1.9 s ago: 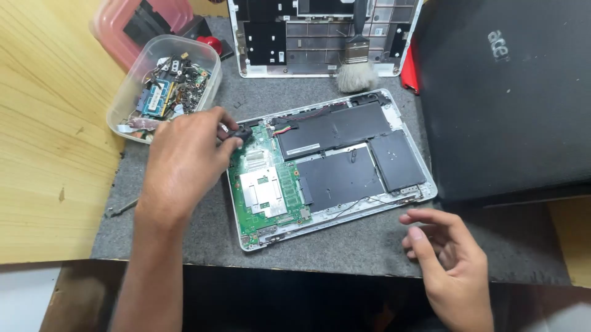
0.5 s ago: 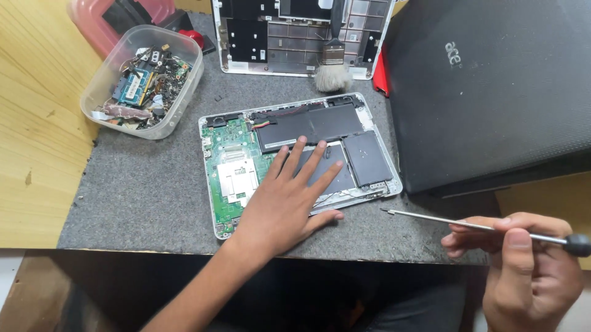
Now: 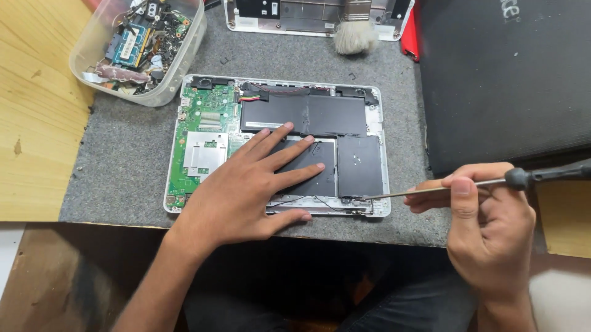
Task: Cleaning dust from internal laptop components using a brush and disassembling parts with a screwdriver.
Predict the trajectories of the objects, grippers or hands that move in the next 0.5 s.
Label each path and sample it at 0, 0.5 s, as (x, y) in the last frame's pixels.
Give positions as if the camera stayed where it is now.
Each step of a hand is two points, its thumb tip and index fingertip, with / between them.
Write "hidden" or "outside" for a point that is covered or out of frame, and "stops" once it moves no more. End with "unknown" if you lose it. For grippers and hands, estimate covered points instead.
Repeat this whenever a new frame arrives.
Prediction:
long screwdriver with black handle: (489, 183) (479, 169)
left hand: (311, 219)/(324, 165) (322, 209)/(329, 157)
right hand: (458, 174)/(446, 186) (442, 163)/(443, 174)

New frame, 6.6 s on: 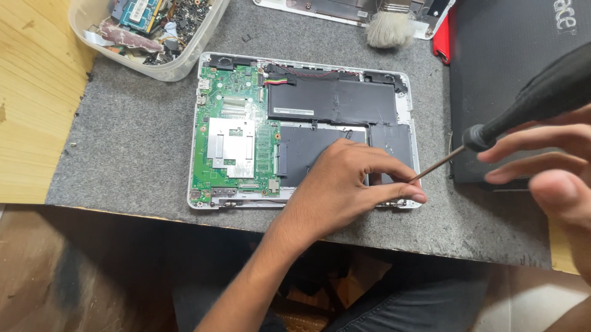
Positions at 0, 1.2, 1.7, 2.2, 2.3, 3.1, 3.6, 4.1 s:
opened white laptop with green motherboard: (305, 132) (305, 132) (319, 171) (306, 192) (299, 192) (322, 175) (318, 170) (326, 172)
long screwdriver with black handle: (494, 129) (545, 214) (567, 234) outside (573, 272) (509, 222) (502, 235) (507, 240)
left hand: (425, 199)/(417, 196) (418, 179)/(418, 144) (413, 265)/(418, 193) (304, 249)/(346, 238) (257, 238)/(279, 202) (273, 272)/(288, 159) (330, 301)/(348, 215) (352, 286)/(340, 227)
right hand: (551, 173)/(509, 145) outside/(586, 231) unknown

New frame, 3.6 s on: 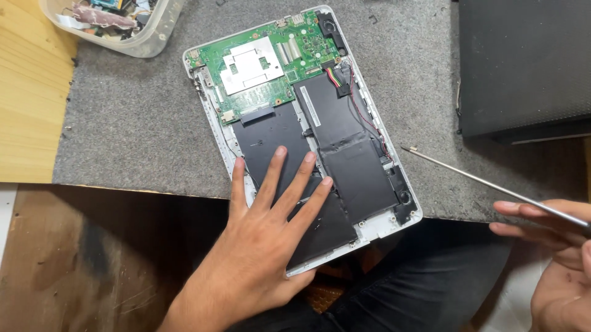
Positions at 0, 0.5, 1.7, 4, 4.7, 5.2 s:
opened white laptop with green motherboard: (303, 138) (306, 139) (307, 144) (312, 89) (330, 103) (331, 91)
long screwdriver with black handle: (522, 197) (526, 202) (544, 214) (536, 169) (549, 166) hidden
left hand: (322, 270)/(330, 183) (336, 254)/(321, 195) (361, 278)/(349, 180) (280, 207)/(279, 111) (291, 205)/(233, 56) (283, 197)/(216, 70)
right hand: outside/(538, 211) outside/(533, 216) outside/(590, 211) outside/(559, 170) outside/(571, 155) unknown

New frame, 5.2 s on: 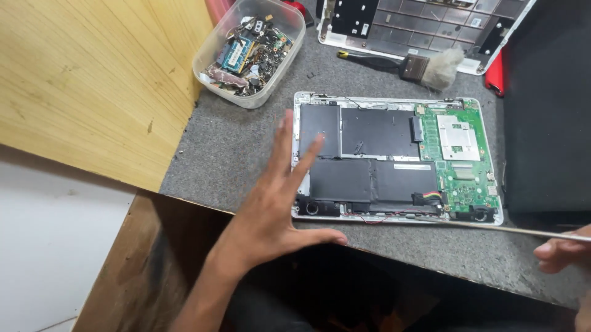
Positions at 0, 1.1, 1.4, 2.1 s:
opened white laptop with green motherboard: (395, 159) (379, 156) stops
left hand: (344, 238)/(317, 135) (326, 166)/(330, 136) (324, 166)/(330, 141) (321, 166)/(328, 144)

